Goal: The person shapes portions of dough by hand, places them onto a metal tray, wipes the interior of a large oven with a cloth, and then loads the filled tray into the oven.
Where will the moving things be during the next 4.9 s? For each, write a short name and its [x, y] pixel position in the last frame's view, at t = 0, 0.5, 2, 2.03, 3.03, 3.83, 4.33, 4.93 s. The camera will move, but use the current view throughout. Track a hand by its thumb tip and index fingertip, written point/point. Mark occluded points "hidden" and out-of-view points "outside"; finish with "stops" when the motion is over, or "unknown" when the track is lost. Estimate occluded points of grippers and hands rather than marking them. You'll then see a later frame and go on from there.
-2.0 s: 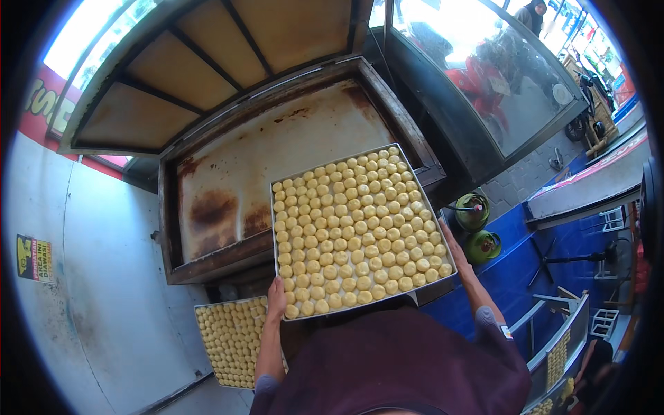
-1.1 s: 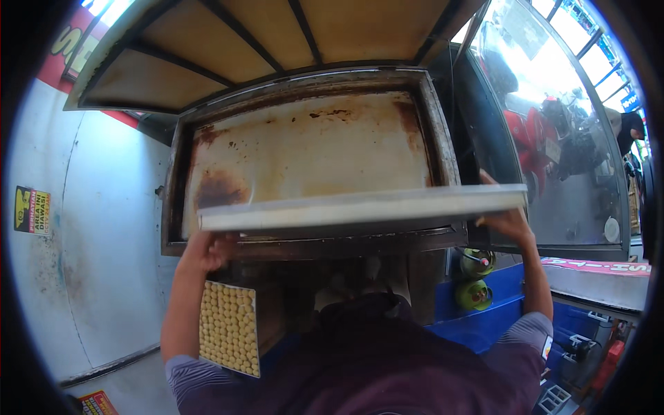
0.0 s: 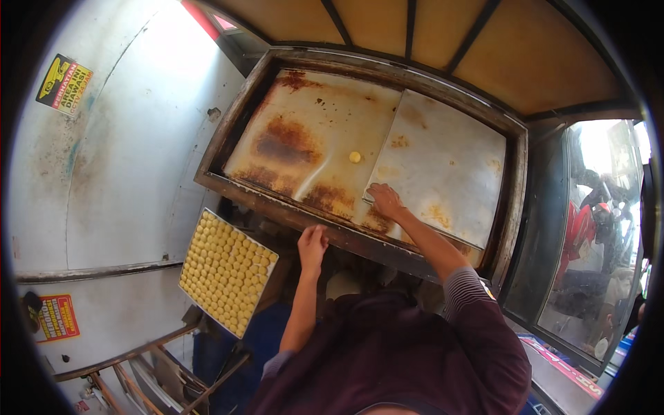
square metal baking tray: [441, 168] [436, 162] [602, 160] [593, 154] [545, 186] [560, 302] [523, 363] [491, 395]
yellow dough round: [355, 157] [355, 157] [355, 157] [355, 157] [355, 157] [358, 155] [374, 180] hidden
left hand: [320, 226]/[325, 228] [365, 183]/[367, 192] [407, 161]/[414, 160] [396, 161]/[402, 161] [434, 240]/[435, 229] [354, 159]/[351, 148] [371, 186]/[369, 177] [400, 203]/[396, 198]
right hand: [376, 202]/[371, 194] [377, 205]/[373, 201] [633, 259]/[635, 255] [632, 265]/[634, 260] [617, 290]/[616, 284] outside outside outside

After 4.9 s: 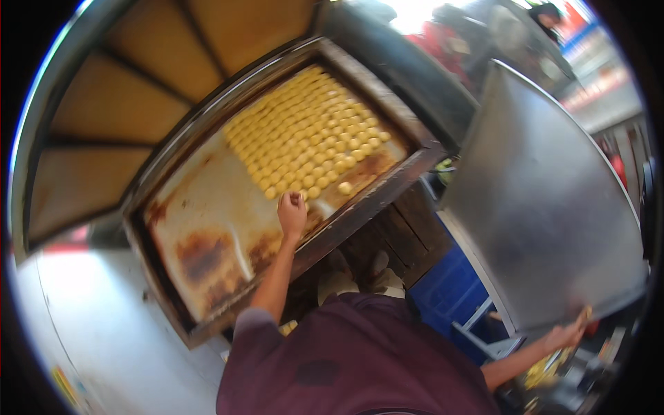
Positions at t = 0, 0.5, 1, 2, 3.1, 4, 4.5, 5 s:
square metal baking tray: [539, 202] [525, 248] [532, 325] outside outside hidden hidden hidden
square metal baking tray: [287, 328] [287, 328] [287, 328] [287, 328] [287, 328] [287, 328] [284, 341] [283, 352]
batch of yellow dough rounds: [287, 328] [287, 328] [287, 328] [287, 328] [287, 328] [287, 328] [284, 341] [283, 352]
left hand: [302, 197]/[296, 197] [429, 256]/[426, 256] [490, 306]/[482, 308] [521, 402]/[513, 404] outside outside [269, 393]/[268, 392] [262, 399]/[271, 398]
right hand: [585, 306]/[586, 306] [528, 314]/[528, 314] [506, 383]/[502, 381] outside [424, 336]/[427, 336] [360, 344]/[364, 343] [342, 341]/[350, 339] [342, 350]/[348, 347]

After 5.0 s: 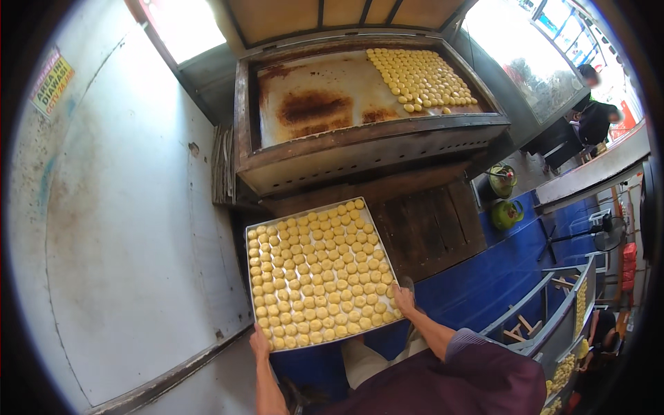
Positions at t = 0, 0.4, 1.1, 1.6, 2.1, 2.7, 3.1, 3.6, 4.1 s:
square metal baking tray: [320, 274] [371, 260] [379, 168] [360, 135] [351, 92] [313, 67] [334, 62] [327, 80] [332, 74]
batch of yellow dough rounds: [320, 274] [363, 265] [368, 177] [351, 159] [342, 127] hidden hidden hidden hidden
left hand: [256, 323]/[264, 332] [315, 368]/[322, 367] [299, 254]/[308, 270] [270, 213]/[277, 217] [245, 170]/[247, 169] [201, 53]/[212, 65] [314, 92]/[308, 100] [372, 128]/[375, 119] [373, 123]/[376, 119]
right hand: [394, 285]/[396, 292] [437, 254]/[440, 261] [448, 173]/[443, 187] [440, 170]/[435, 170] [434, 128]/[422, 113] [391, 32]/[394, 34] [444, 121]/[441, 125] [464, 264]/[461, 267] [457, 271]/[453, 275]

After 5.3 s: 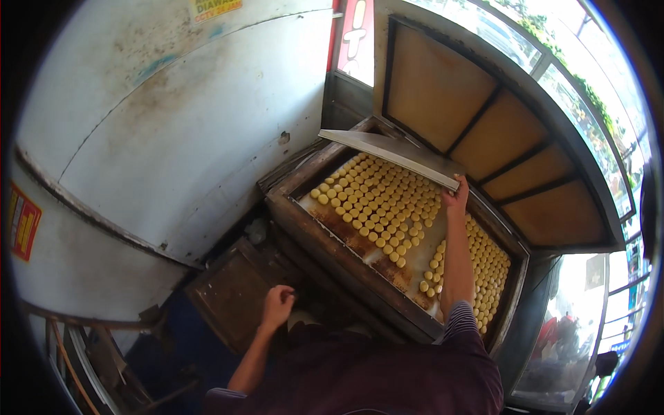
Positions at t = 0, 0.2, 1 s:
square metal baking tray: [394, 156] [401, 136] [460, 211]
left hand: [290, 297]/[290, 291] [250, 313]/[247, 308] [368, 194]/[352, 176]
right hand: [456, 173]/[460, 178] [469, 166]/[472, 168] [590, 199]/[569, 202]

